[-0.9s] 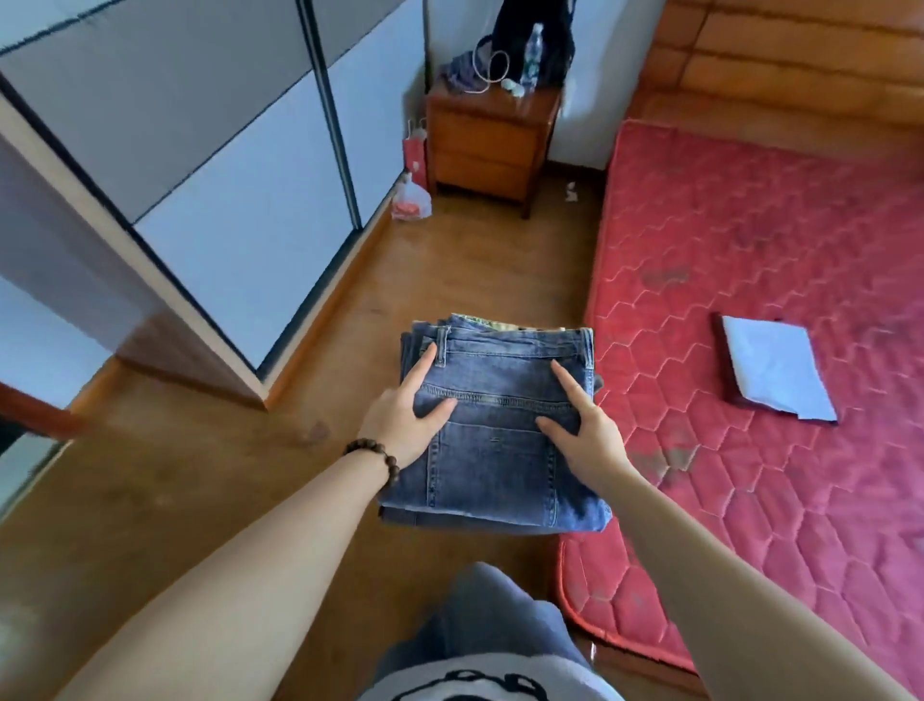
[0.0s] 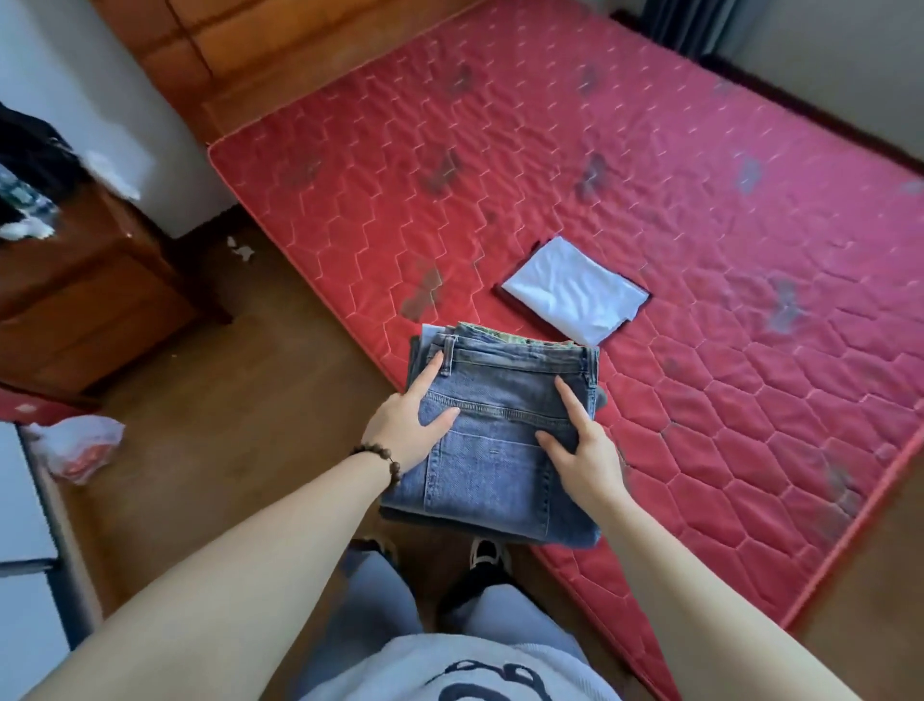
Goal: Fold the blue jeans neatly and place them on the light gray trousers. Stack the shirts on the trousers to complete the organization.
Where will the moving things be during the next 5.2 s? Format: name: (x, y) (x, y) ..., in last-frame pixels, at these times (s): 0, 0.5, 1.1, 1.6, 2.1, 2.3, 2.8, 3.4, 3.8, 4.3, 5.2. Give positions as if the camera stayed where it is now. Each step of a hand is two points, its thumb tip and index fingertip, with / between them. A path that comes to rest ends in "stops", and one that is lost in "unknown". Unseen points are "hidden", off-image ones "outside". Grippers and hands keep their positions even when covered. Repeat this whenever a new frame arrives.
stack of folded trousers topped with blue jeans: (495, 437) (485, 360) (493, 358) (485, 367) (485, 367) (485, 367) (485, 367) (485, 367) hidden hidden hidden
stack of folded white and maroon shirts: (573, 292) (573, 292) (573, 292) (573, 292) (573, 292) (573, 292) (571, 295) (541, 292) (503, 336) (498, 336) (495, 345)
left hand: (456, 403)/(440, 348) (462, 312)/(472, 265) (479, 319)/(488, 285) (500, 324)/(515, 304) (502, 324)/(517, 303) (529, 274)/(538, 249) (539, 279)/(553, 267) (505, 266)/(520, 247) (453, 312)/(476, 293) (449, 312)/(465, 289) (482, 335)/(496, 311)
right hand: (537, 430)/(556, 372) (509, 356)/(543, 318) (512, 348)/(540, 324) (507, 337)/(527, 321) (511, 337)/(531, 322) (578, 309)/(606, 305) (593, 307)/(620, 298) (564, 311)/(598, 298) (522, 356)/(555, 338) (525, 362)/(556, 352) (513, 351)/(540, 341)

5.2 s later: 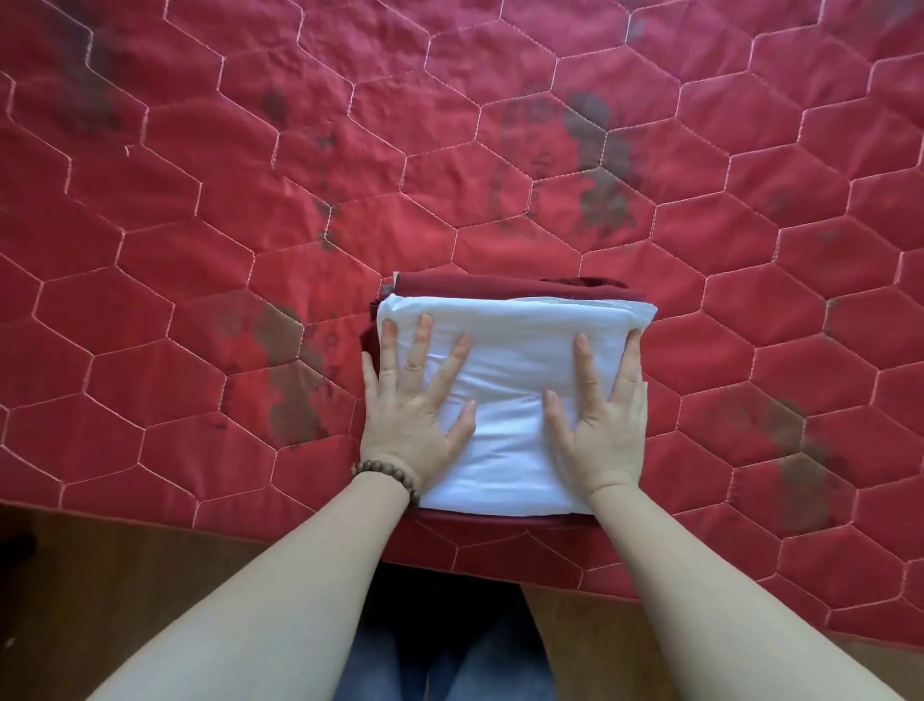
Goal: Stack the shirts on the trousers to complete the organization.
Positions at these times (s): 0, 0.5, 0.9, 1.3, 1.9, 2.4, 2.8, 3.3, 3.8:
stack of folded white and maroon shirts: (508, 402) (508, 402) (509, 408) (511, 405) (341, 446) outside outside outside outside
left hand: (470, 400)/(461, 334) (475, 408)/(436, 332) (465, 415)/(432, 332) (469, 407)/(430, 321) (258, 471)/(136, 365) outside outside outside outside
right hand: (548, 389)/(579, 334) (549, 399)/(615, 336) (552, 406)/(616, 338) (556, 401)/(617, 324) (409, 410)/(421, 271) outside outside outside outside

